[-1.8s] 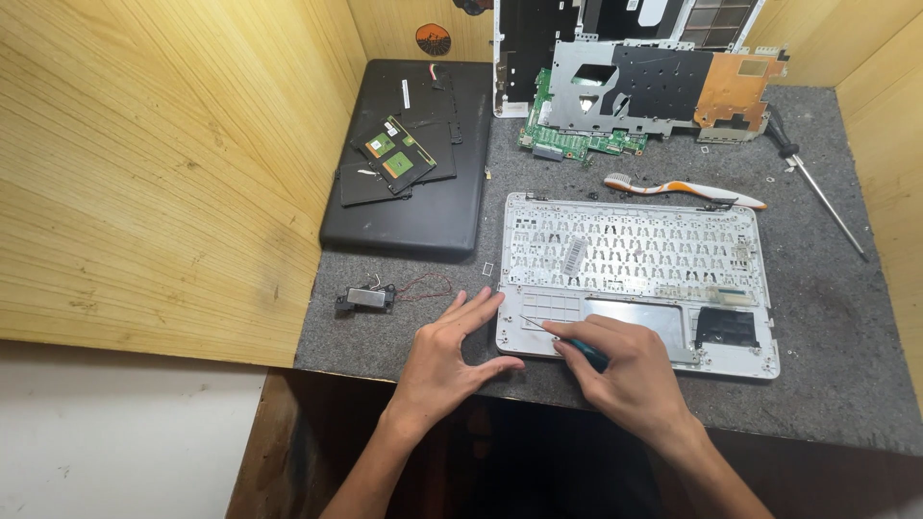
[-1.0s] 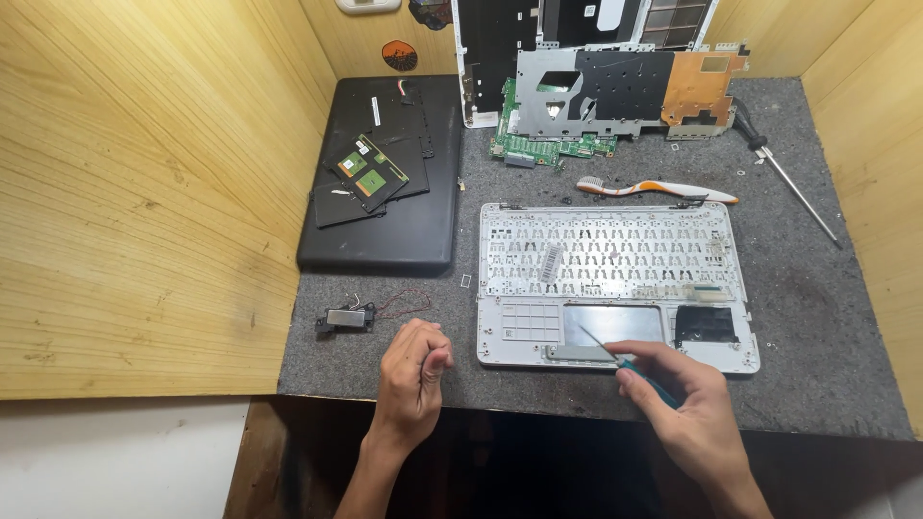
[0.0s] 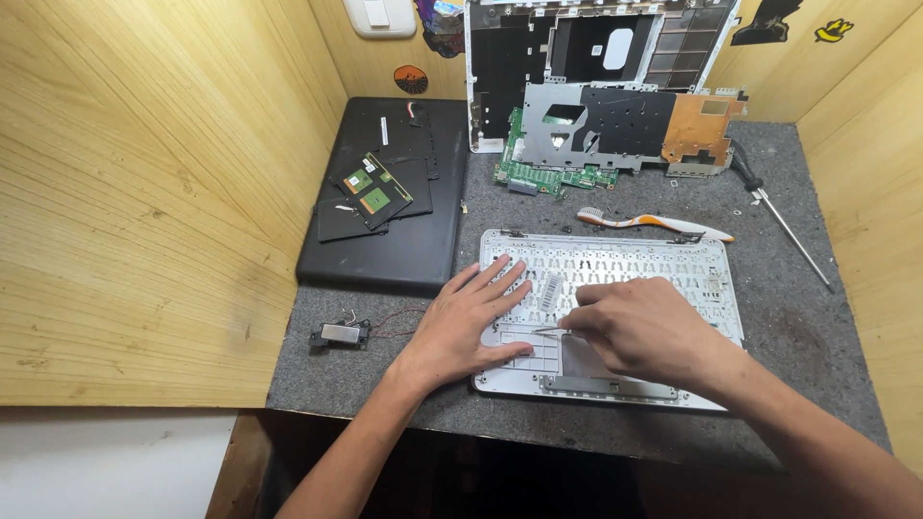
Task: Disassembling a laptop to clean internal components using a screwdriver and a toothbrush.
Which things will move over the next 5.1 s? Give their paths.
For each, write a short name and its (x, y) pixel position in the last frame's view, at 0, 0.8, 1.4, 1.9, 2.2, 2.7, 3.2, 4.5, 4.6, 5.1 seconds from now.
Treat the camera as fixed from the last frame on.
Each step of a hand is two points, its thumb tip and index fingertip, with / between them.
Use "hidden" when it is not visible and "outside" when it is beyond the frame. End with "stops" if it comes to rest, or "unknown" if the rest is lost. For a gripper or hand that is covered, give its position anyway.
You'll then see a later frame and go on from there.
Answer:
right hand: (574, 322)/(577, 339) (588, 323)/(581, 338) (586, 332)/(577, 336) (590, 338)/(578, 339) (590, 351)/(576, 329) (588, 352)/(567, 322) (591, 334)/(582, 335) (590, 334)/(575, 333) stops

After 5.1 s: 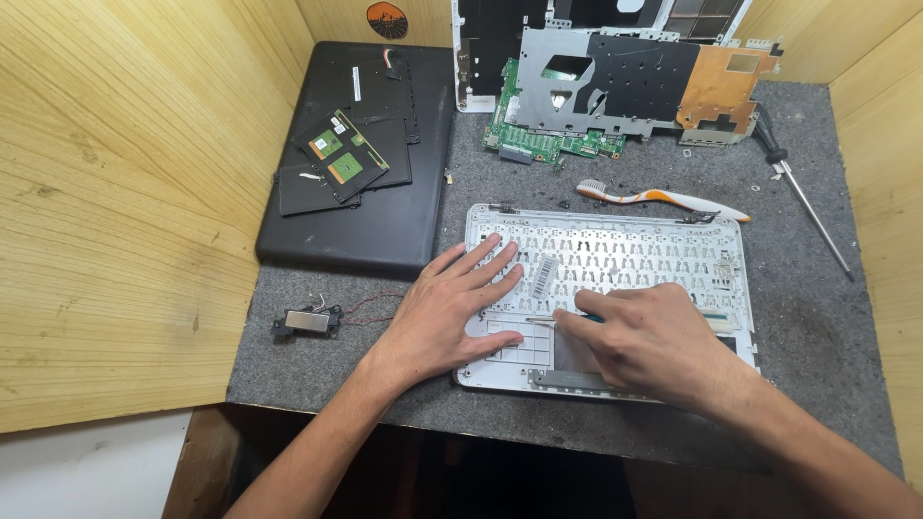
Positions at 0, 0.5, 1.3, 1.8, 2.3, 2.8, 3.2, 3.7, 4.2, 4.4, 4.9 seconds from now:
right hand: (587, 320)/(575, 329) (592, 328)/(563, 328) (583, 326)/(557, 327) (580, 334)/(560, 332) (583, 321)/(564, 328) (572, 323)/(551, 326) (572, 324)/(547, 323) (577, 325)/(549, 323) (566, 323)/(543, 321) (575, 325)/(552, 323) (575, 332)/(549, 325)

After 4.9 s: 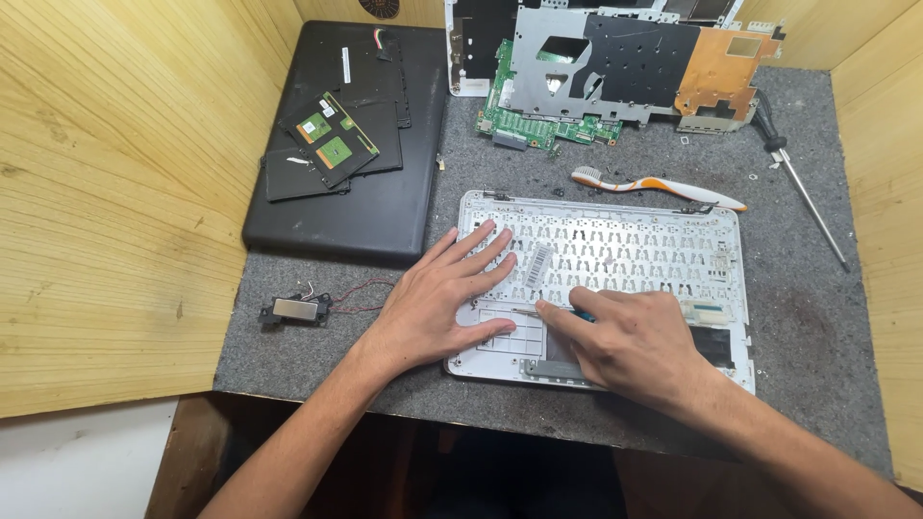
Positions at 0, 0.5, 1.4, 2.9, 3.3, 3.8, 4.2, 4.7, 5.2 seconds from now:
small teal-handled screwdriver: (567, 313) (565, 313) (560, 313) (612, 262) (612, 265) (591, 307) (591, 318) stops
left hand: (518, 331)/(520, 263) (518, 330)/(520, 262) (520, 332)/(521, 262) (486, 305)/(489, 300) (507, 304)/(499, 288) (507, 149)/(489, 173) (537, 223)/(560, 191) (509, 340)/(563, 281) (509, 340)/(561, 283)
right hand: (567, 322)/(542, 314) (568, 322)/(540, 312) (559, 318)/(537, 312) (609, 256)/(587, 243) (609, 260)/(589, 251) (590, 308)/(570, 307) (595, 318)/(578, 322) (594, 324)/(576, 327) (597, 324)/(582, 332)

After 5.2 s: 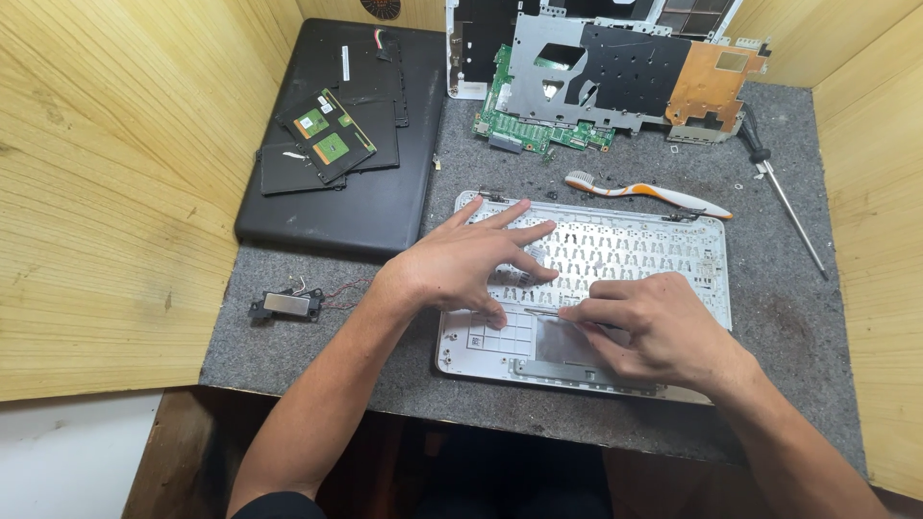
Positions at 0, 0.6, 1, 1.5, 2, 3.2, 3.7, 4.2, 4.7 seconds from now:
right hand: (586, 323)/(571, 331) (583, 327)/(582, 331) (582, 318)/(585, 321) (578, 321)/(600, 327) (574, 324)/(582, 328) (574, 322)/(565, 331) (579, 319)/(573, 332) stops

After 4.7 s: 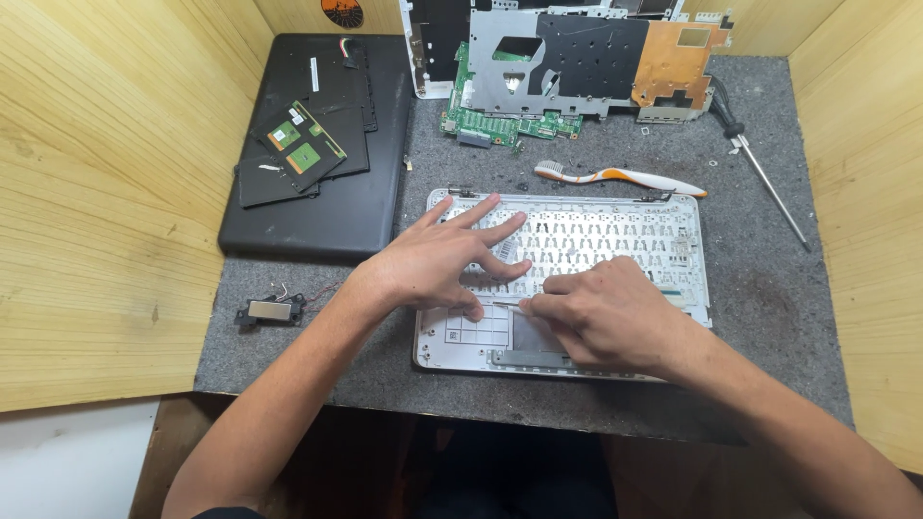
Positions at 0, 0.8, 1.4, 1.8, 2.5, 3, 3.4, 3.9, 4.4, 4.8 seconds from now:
small teal-handled screwdriver: (542, 306) (544, 303) (567, 287) (559, 292) (544, 299) (543, 302) (551, 298) (546, 300) (544, 296) (534, 294)
left hand: (481, 326)/(526, 277) (483, 327)/(526, 271) (517, 282)/(515, 282) (478, 230)/(469, 240) (490, 269)/(512, 265) stops
right hand: (548, 305)/(546, 320) (533, 307)/(525, 317) (563, 285)/(546, 286) (555, 289)/(536, 286) (549, 296)/(547, 310) (549, 302)/(534, 308) (557, 300)/(547, 307) (554, 307)/(535, 306) (551, 294)/(536, 301) (537, 297)/(519, 299)

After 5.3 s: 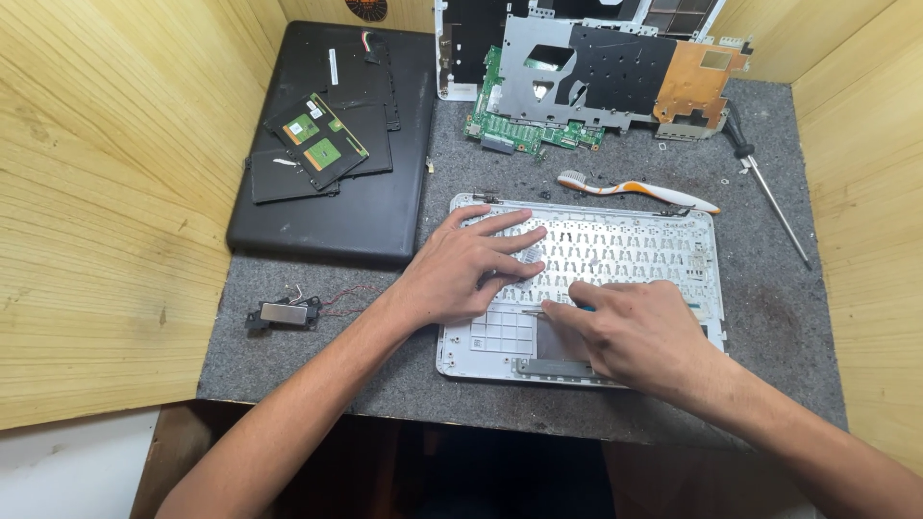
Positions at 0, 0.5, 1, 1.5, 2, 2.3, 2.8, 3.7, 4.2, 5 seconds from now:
small teal-handled screwdriver: (568, 308) (570, 311) (563, 310) (568, 311) (544, 310) (566, 279) (581, 246) (533, 311) (532, 307) (523, 310)
left hand: (517, 278)/(541, 276) (516, 279)/(542, 276) (517, 279)/(544, 274) (520, 278)/(544, 272) (517, 279)/(542, 274) (526, 256)/(540, 247) (502, 214)/(502, 231) (492, 246)/(502, 242) stops
right hand: (576, 314)/(557, 318) (581, 317)/(558, 316) (570, 315)/(543, 316) (567, 315)/(545, 315) (539, 314)/(526, 321) (564, 284)/(548, 281) (574, 247)/(560, 242) (528, 307)/(533, 322) (529, 302)/(526, 318) (521, 309)/(505, 311)

